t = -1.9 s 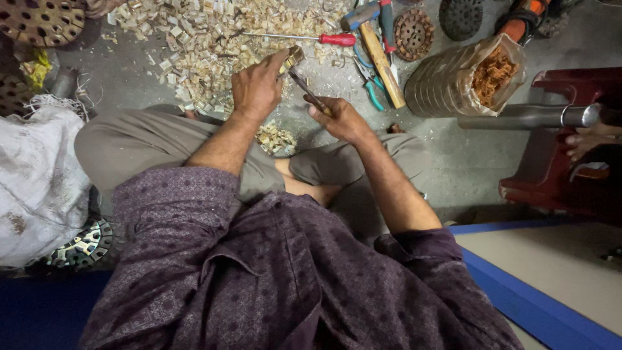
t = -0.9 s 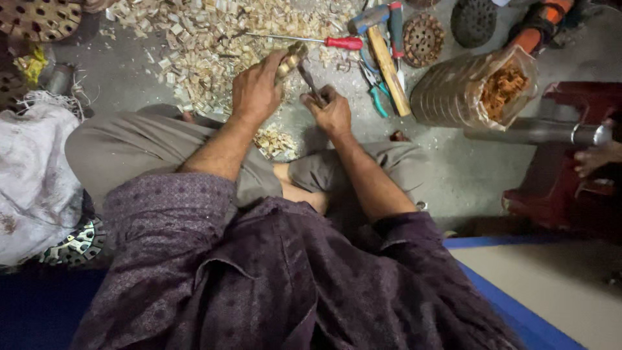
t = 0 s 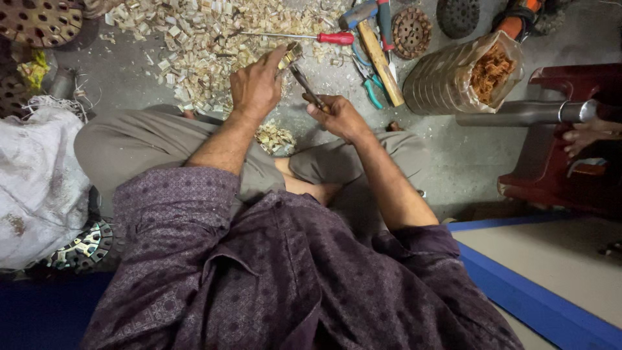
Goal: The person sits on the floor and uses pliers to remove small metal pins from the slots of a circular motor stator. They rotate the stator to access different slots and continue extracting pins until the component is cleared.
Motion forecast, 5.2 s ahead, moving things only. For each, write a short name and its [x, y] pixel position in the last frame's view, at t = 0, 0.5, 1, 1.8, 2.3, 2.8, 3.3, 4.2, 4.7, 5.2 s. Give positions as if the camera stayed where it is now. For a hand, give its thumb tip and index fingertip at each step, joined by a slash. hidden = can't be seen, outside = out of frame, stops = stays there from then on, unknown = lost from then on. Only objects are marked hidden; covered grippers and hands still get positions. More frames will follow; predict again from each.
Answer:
right hand: [307, 110]/[307, 102] [308, 109]/[310, 100] [306, 101]/[317, 94] [303, 96]/[324, 97] [306, 112]/[303, 107] [304, 112]/[305, 103] [291, 107]/[303, 106] [303, 107]/[309, 108] [303, 118]/[302, 105] [291, 109]/[304, 97]

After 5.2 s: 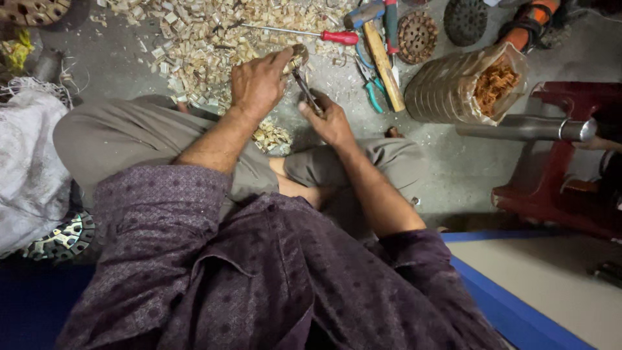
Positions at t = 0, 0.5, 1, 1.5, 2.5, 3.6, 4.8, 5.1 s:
right hand: [300, 105]/[313, 94] [298, 101]/[317, 106] [305, 109]/[309, 112] [307, 116]/[305, 102] [298, 105]/[312, 91] [302, 107]/[307, 112] [296, 111]/[309, 103] [298, 106]/[312, 110]

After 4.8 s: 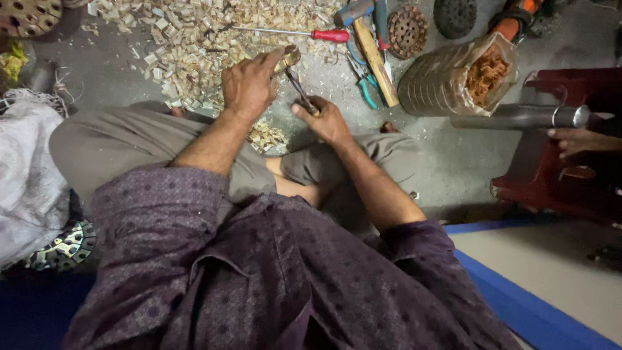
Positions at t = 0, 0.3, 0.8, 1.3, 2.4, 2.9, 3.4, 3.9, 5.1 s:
right hand: [294, 109]/[306, 101] [296, 104]/[310, 108] [302, 99]/[322, 110] [301, 117]/[300, 113] [290, 107]/[302, 105] [292, 101]/[311, 103] [302, 112]/[299, 102] [304, 118]/[301, 102] [296, 102]/[313, 103]

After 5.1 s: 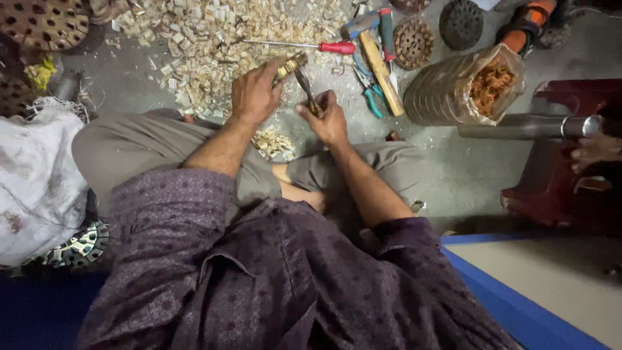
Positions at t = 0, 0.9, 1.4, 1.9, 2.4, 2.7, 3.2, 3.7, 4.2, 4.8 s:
right hand: [300, 110]/[317, 111] [305, 126]/[303, 112] [304, 113]/[315, 104] [295, 110]/[312, 113] [304, 106]/[320, 117] [308, 121]/[305, 111] [313, 124]/[309, 116] [314, 126]/[311, 111] [312, 123]/[311, 108] [297, 120]/[306, 112]

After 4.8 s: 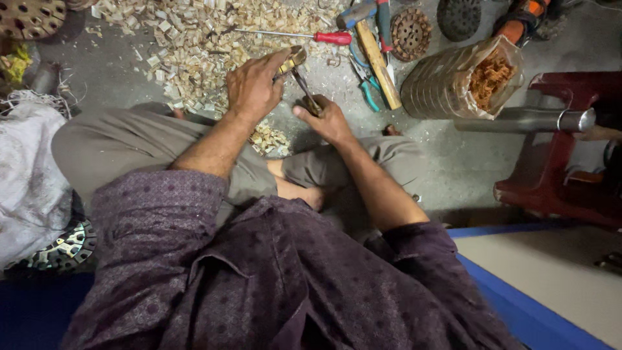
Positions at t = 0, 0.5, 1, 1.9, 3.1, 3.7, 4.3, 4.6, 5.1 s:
round slotted motor stator: [290, 61] [287, 67] [284, 62] [282, 59] [286, 60] [286, 59] [261, 43] [270, 38] [274, 42]
yellow-handled cutting pliers: [306, 92] [309, 88] [297, 97] [302, 107] [290, 89] [333, 109] [299, 154] [279, 144] [279, 144]
teal-handled needle-nose pliers: [367, 84] [367, 84] [367, 84] [367, 84] [367, 84] [367, 84] [367, 84] [367, 84] [358, 92]
left hand: [281, 81]/[286, 47] [281, 82]/[281, 47] [280, 77]/[281, 48] [283, 76]/[281, 46] [282, 78]/[285, 49] [284, 73]/[282, 46] [244, 35]/[237, 31] [249, 38]/[257, 19] [268, 46]/[259, 29]
right hand: [295, 111]/[304, 102] [296, 103]/[310, 103] [304, 115]/[312, 118] [308, 115]/[302, 103] [289, 109]/[302, 112] [304, 101]/[321, 109] [327, 116]/[335, 106] [367, 90]/[374, 82] [353, 96]/[364, 97]

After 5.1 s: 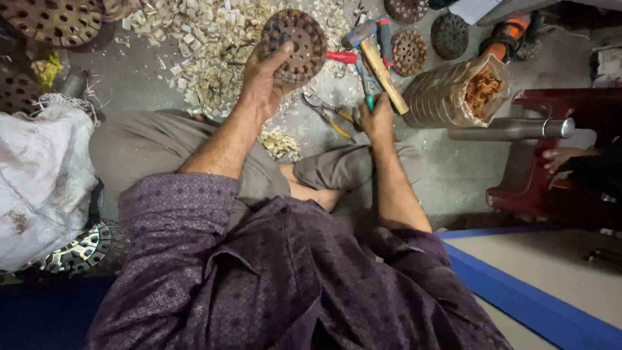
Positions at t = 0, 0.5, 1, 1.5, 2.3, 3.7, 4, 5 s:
round slotted motor stator: [293, 49] [293, 48] [301, 50] [309, 52] [303, 54] [297, 59] [303, 61] [303, 59]
teal-handled needle-nose pliers: [368, 96] [331, 117] [331, 119] [326, 126] [347, 123] [335, 142] [351, 129] [335, 153]
left hand: [289, 51]/[278, 38] [296, 60]/[280, 39] [303, 65]/[283, 37] [307, 72]/[294, 39] [306, 70]/[287, 40] [302, 69]/[298, 38] [306, 75]/[302, 43] [305, 71]/[296, 43]
right hand: [360, 104]/[370, 105] [328, 122]/[326, 132] [329, 120]/[325, 130] [340, 123]/[327, 144] [345, 129]/[340, 137] [328, 150]/[326, 157] [345, 138]/[346, 146] [348, 156]/[331, 162]

